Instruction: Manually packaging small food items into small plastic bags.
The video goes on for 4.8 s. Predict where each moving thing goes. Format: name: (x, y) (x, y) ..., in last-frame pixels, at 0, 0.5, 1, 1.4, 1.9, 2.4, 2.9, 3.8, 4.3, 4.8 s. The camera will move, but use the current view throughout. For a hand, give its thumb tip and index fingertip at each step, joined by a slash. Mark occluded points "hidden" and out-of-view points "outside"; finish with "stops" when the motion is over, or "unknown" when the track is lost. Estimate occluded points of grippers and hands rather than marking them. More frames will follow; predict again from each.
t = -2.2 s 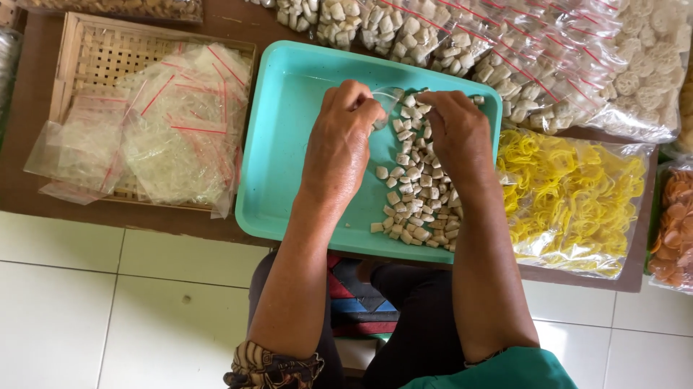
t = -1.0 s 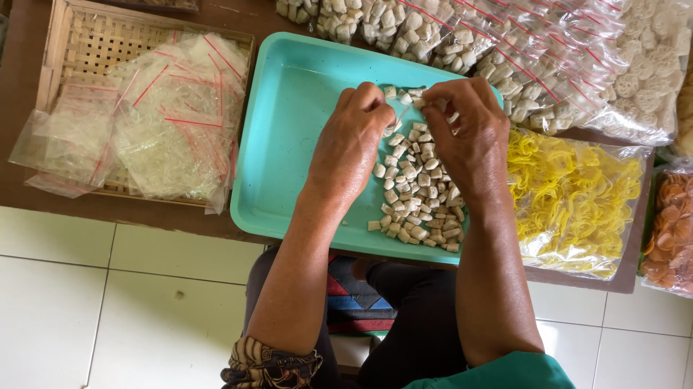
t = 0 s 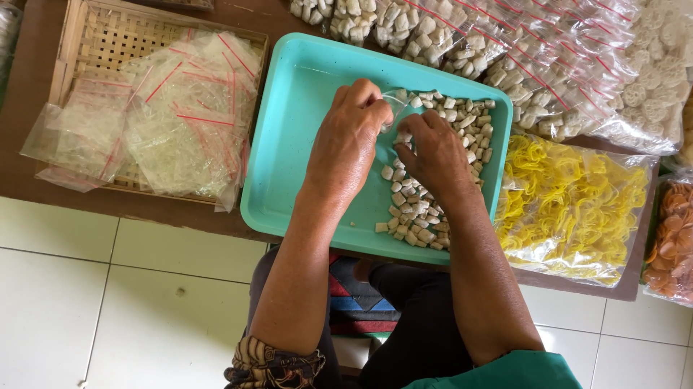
small clear zip bag with red seal: (392, 111) (404, 119) (395, 116) (403, 119) (411, 124) (385, 110) (396, 116) (414, 128) (399, 121) (409, 125)
left hand: (362, 123)/(380, 127) (378, 129)/(391, 138) (370, 125)/(381, 137) (371, 126)/(383, 139) (386, 130)/(398, 141) (366, 120)/(376, 128) (367, 130)/(378, 135) (391, 135)/(402, 146) (374, 130)/(383, 136) (387, 133)/(393, 141)
right hand: (399, 146)/(403, 129) (428, 110)/(434, 103) (416, 151)/(413, 141) (408, 140)/(406, 133) (423, 113)/(415, 113) (392, 163)/(396, 144) (381, 178)/(393, 163) (424, 123)/(419, 103) (389, 182)/(395, 165) (429, 135)/(441, 133)

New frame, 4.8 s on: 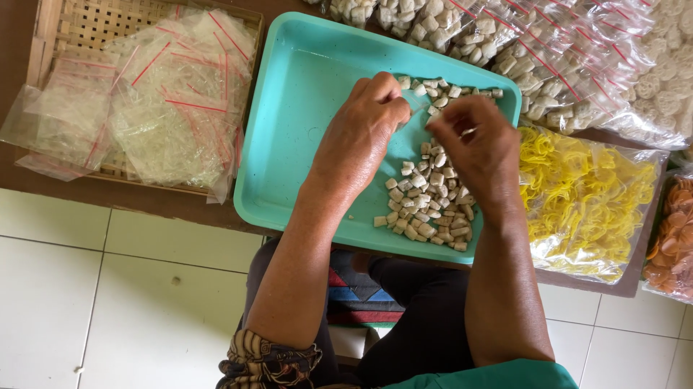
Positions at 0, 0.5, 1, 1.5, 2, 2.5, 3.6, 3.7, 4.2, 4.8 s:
small clear zip bag with red seal: (412, 115) (416, 117) (419, 119) (416, 118) (414, 121) (415, 125) (403, 111) (403, 111) (409, 120) (405, 139)
left hand: (389, 122)/(395, 131) (389, 121)/(400, 138) (390, 120)/(399, 137) (389, 120)/(398, 136) (384, 121)/(395, 137) (387, 122)/(406, 136) (378, 116)/(387, 132) (377, 117)/(388, 133) (384, 122)/(400, 137) (402, 129)/(411, 128)
right hand: (432, 125)/(445, 123) (455, 110)/(453, 102) (432, 151)/(431, 144) (421, 148)/(423, 136) (446, 133)/(442, 117) (424, 112)/(423, 92) (406, 150)/(411, 140) (415, 137)/(420, 132) (429, 115)/(416, 94) (424, 139)/(418, 115)

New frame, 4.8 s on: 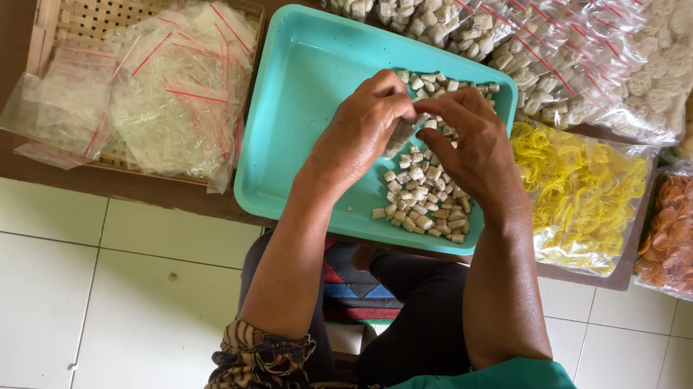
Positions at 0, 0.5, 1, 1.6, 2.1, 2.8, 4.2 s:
small clear zip bag with red seal: (404, 130) (419, 146) (395, 151) (402, 163) (411, 160) (416, 155) (427, 153)
left hand: (401, 120)/(410, 119) (408, 127)/(419, 113) (410, 171)/(400, 135) (416, 183)/(415, 144) (426, 171)/(426, 146) (429, 165)/(427, 141) (445, 165)/(436, 141)
right hand: (422, 130)/(417, 106) (446, 128)/(428, 124) (425, 155)/(418, 137) (433, 154)/(414, 150) (428, 165)/(422, 146) (425, 158)/(441, 132) (453, 134)/(452, 134)

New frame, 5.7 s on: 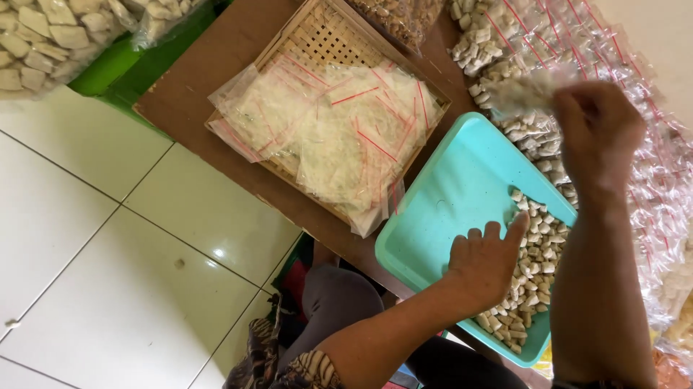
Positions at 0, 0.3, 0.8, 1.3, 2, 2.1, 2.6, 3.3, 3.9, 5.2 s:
small clear zip bag with red seal: (525, 94) (477, 60) (469, 59) (471, 64) (487, 67) stops
small clear zip bag with red seal: (360, 168) (360, 168) (360, 168) (360, 168) (361, 167) (361, 167) (362, 166) (554, 271) (567, 267) (555, 276)
left hand: (499, 278)/(522, 213) (505, 289)/(517, 236) (507, 287)/(513, 257) (505, 284)/(515, 254) (385, 160)/(370, 118) (374, 161)/(343, 114) (356, 155)/(357, 146) (547, 252)/(537, 245) (548, 258)/(543, 249) (534, 260)/(527, 252)
right hand: (562, 93)/(563, 94) (499, 52)/(499, 52) (460, 77)/(461, 60) (474, 78)/(466, 57) (545, 315)/(548, 307) (543, 313)/(544, 307) (550, 315)/(546, 307) (549, 282)/(570, 252) (571, 267)/(605, 242) (556, 273)/(561, 264)

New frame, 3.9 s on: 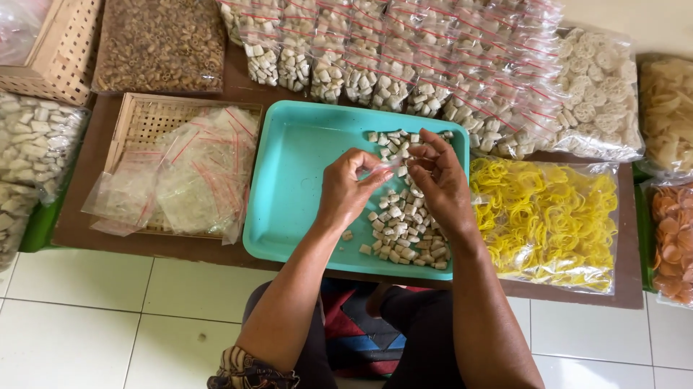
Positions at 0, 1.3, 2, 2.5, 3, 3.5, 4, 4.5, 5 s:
small clear zip bag with red seal: (394, 173) (390, 185) (387, 185) (388, 178) (381, 182) (374, 184) (388, 168) (392, 176) (368, 164)
left hand: (392, 174)/(384, 168) (385, 182)/(376, 179) (383, 182)/(378, 178) (385, 168)/(381, 170) (381, 167)/(380, 167) (356, 174)/(364, 156) (351, 175)/(359, 143) (386, 193)/(383, 193) (354, 170)/(354, 178)
right hand: (411, 170)/(424, 132) (401, 182)/(394, 173) (398, 184)/(393, 174) (392, 194)/(397, 186) (378, 202)/(381, 193) (384, 196)/(377, 187) (403, 175)/(397, 174) (391, 178)/(385, 176) (393, 195)/(387, 190)

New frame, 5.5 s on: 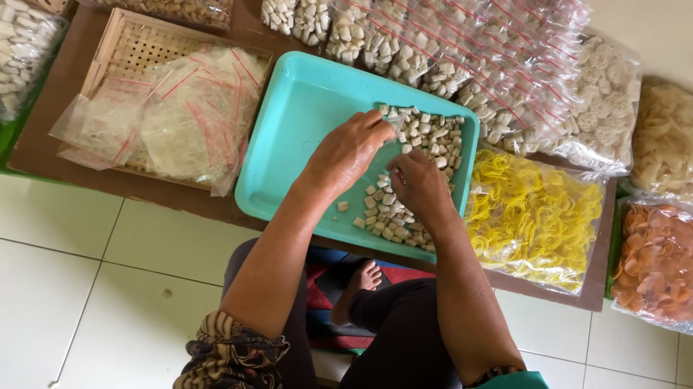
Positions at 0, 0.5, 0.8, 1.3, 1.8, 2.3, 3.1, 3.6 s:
small clear zip bag with red seal: (393, 128) (406, 148) (401, 156) (384, 132) (393, 139) (406, 150) (385, 128) (399, 142)
left hand: (377, 142)/(382, 146) (391, 150)/(395, 155) (387, 148)/(388, 156) (361, 138)/(369, 143) (373, 140)/(379, 149) (389, 151)/(396, 161) (364, 133)/(374, 140) (373, 155)/(388, 151)
right hand: (394, 173)/(390, 166) (413, 139)/(415, 128) (417, 146)/(405, 141) (389, 181)/(382, 174) (414, 159)/(413, 153) (412, 140)/(410, 133) (368, 190)/(373, 183) (406, 134)/(407, 128)

